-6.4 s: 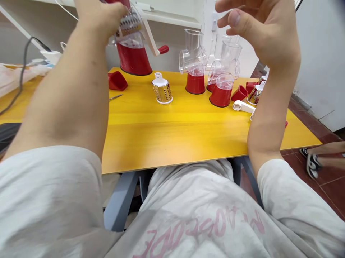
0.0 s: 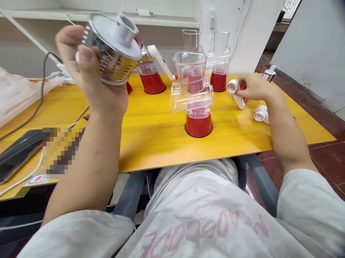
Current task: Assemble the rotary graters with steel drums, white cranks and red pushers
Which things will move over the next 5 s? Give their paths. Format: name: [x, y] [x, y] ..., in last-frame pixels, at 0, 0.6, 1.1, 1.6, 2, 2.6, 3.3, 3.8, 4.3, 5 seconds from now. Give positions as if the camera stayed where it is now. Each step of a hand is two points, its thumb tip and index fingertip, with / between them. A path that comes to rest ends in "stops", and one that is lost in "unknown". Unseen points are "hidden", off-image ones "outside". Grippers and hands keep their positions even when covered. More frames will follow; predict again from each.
steel grating drum with white ends: hidden [127, 71] [141, 79] [147, 83] [148, 90] [168, 99] [185, 96] [185, 98] [186, 97] [196, 94]
white crank with red grip: [238, 95] [248, 72] [236, 78] [237, 77] [232, 84] [223, 100] [224, 108] [226, 112] stops
right hand: [237, 94]/[237, 91] [251, 52]/[238, 61] [242, 65]/[226, 65] [237, 75]/[230, 71] [228, 77]/[225, 77] [212, 102]/[213, 91] [213, 113]/[217, 111] [216, 102]/[211, 79] [211, 111]/[208, 79] [228, 94]/[216, 88]

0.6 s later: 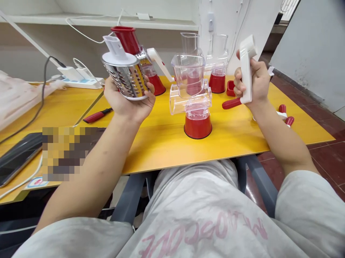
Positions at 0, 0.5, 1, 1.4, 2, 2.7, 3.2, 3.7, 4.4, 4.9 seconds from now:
steel grating drum with white ends: [126, 73] [140, 81] [145, 85] [146, 91] [167, 100] [183, 98] [185, 100] [185, 98] [195, 96] [187, 98]
white crank with red grip: [246, 73] [234, 79] [235, 78] [231, 85] [221, 101] [223, 109] [225, 113] stops
left hand: [122, 71]/[145, 82] [124, 71]/[147, 79] [129, 70]/[148, 80] [134, 76]/[144, 84] [155, 89]/[162, 86] [172, 105]/[167, 84] [165, 85]/[170, 101] [171, 92]/[171, 100] [184, 110]/[186, 104] [187, 114]/[188, 107]
right hand: [248, 54]/[236, 63] [239, 67]/[224, 67] [235, 76]/[229, 72] [226, 79]/[223, 79] [211, 103]/[212, 92] [212, 114]/[216, 112] [214, 103]/[209, 80] [210, 112]/[207, 81] [226, 95]/[214, 89] [222, 95]/[217, 82]

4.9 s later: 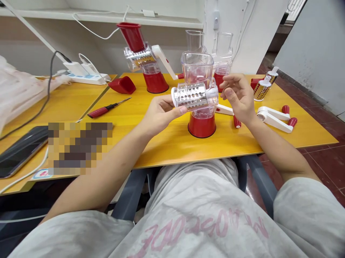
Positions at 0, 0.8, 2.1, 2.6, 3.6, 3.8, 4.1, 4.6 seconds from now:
steel grating drum with white ends: [190, 96] [197, 96] [202, 95] [201, 94] [203, 94] stops
left hand: [190, 111]/[191, 105] [181, 92]/[186, 104] [194, 110]/[191, 109] [194, 109]/[190, 104] [192, 112]/[192, 106] stops
right hand: [225, 93]/[220, 81] [220, 91]/[218, 87] [220, 98]/[219, 87] [224, 88]/[226, 95] [222, 91]/[221, 91] [222, 92]/[222, 91] [228, 83]/[230, 98] [224, 88]/[226, 92]

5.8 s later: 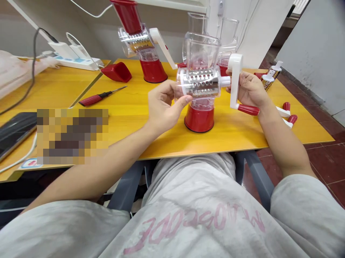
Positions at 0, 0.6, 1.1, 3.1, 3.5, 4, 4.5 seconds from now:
clear grater body with red base: [201, 86] [186, 77] [186, 82] [182, 79] [185, 76] [189, 82] [188, 81]
steel grating drum with white ends: [201, 82] [182, 72] [183, 77] [178, 74] [181, 72] [187, 78] [185, 78]
white crank with red grip: [235, 85] [234, 85] [220, 99] [226, 83] [219, 89] [218, 97] [215, 97]
left hand: [192, 101]/[183, 95] [171, 81]/[166, 82] [167, 84]/[169, 80] [159, 79]/[160, 78] [165, 79]/[165, 81] [173, 90]/[171, 90] [170, 87]/[171, 86]
right hand: [237, 68]/[228, 78] [236, 75]/[226, 79] [221, 103]/[213, 100] [220, 91]/[219, 93] [223, 87]/[216, 91] [221, 91]/[214, 97] [218, 87]/[209, 95]

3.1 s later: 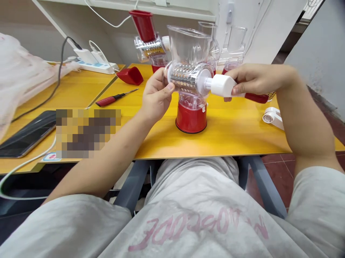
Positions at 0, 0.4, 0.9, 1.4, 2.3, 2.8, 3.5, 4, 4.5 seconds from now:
clear grater body with red base: [190, 83] [193, 80] [197, 86] [196, 85] [191, 85] [191, 85] [185, 85] [184, 85] [193, 90]
steel grating drum with white ends: [187, 78] [189, 76] [195, 82] [193, 83] [187, 79] [187, 80] [181, 80] [181, 80] [189, 86]
white crank with red grip: [233, 88] [226, 94] [224, 101] [221, 101] [216, 101] [216, 101] [205, 109] [206, 109] [220, 87]
left hand: [169, 83]/[169, 82] [174, 83]/[173, 85] [181, 94]/[179, 93] [179, 90]/[179, 90] [173, 88]/[174, 85] [173, 87]/[173, 87] [167, 81]/[168, 78] [165, 80]/[166, 79] [177, 89]/[173, 90]
right hand: [226, 96]/[225, 97] [230, 92]/[222, 95] [227, 96]/[220, 101] [224, 91]/[215, 99] [217, 96]/[208, 98] [217, 97]/[210, 100] [204, 109]/[200, 106] [203, 109]/[200, 107] [217, 96]/[217, 90]

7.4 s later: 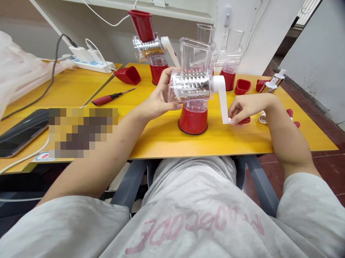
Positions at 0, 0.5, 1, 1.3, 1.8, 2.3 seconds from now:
clear grater body with red base: [194, 89] [194, 90] [191, 86] [184, 77] [185, 81] [186, 84]
steel grating drum with white ends: [194, 85] [193, 87] [189, 81] [182, 72] [182, 79] [184, 81]
white crank with red grip: [223, 100] [224, 108] [216, 81] [210, 81] [211, 82] [212, 89]
left hand: [182, 112]/[180, 73] [184, 113]/[181, 76] [182, 108]/[178, 72] [176, 94]/[177, 78] [175, 104]/[167, 68] [179, 110]/[175, 73]
right hand: [230, 131]/[235, 126] [249, 89]/[226, 91] [220, 95]/[220, 89] [215, 112]/[212, 111] [216, 103]/[216, 92] [220, 104]/[222, 100]

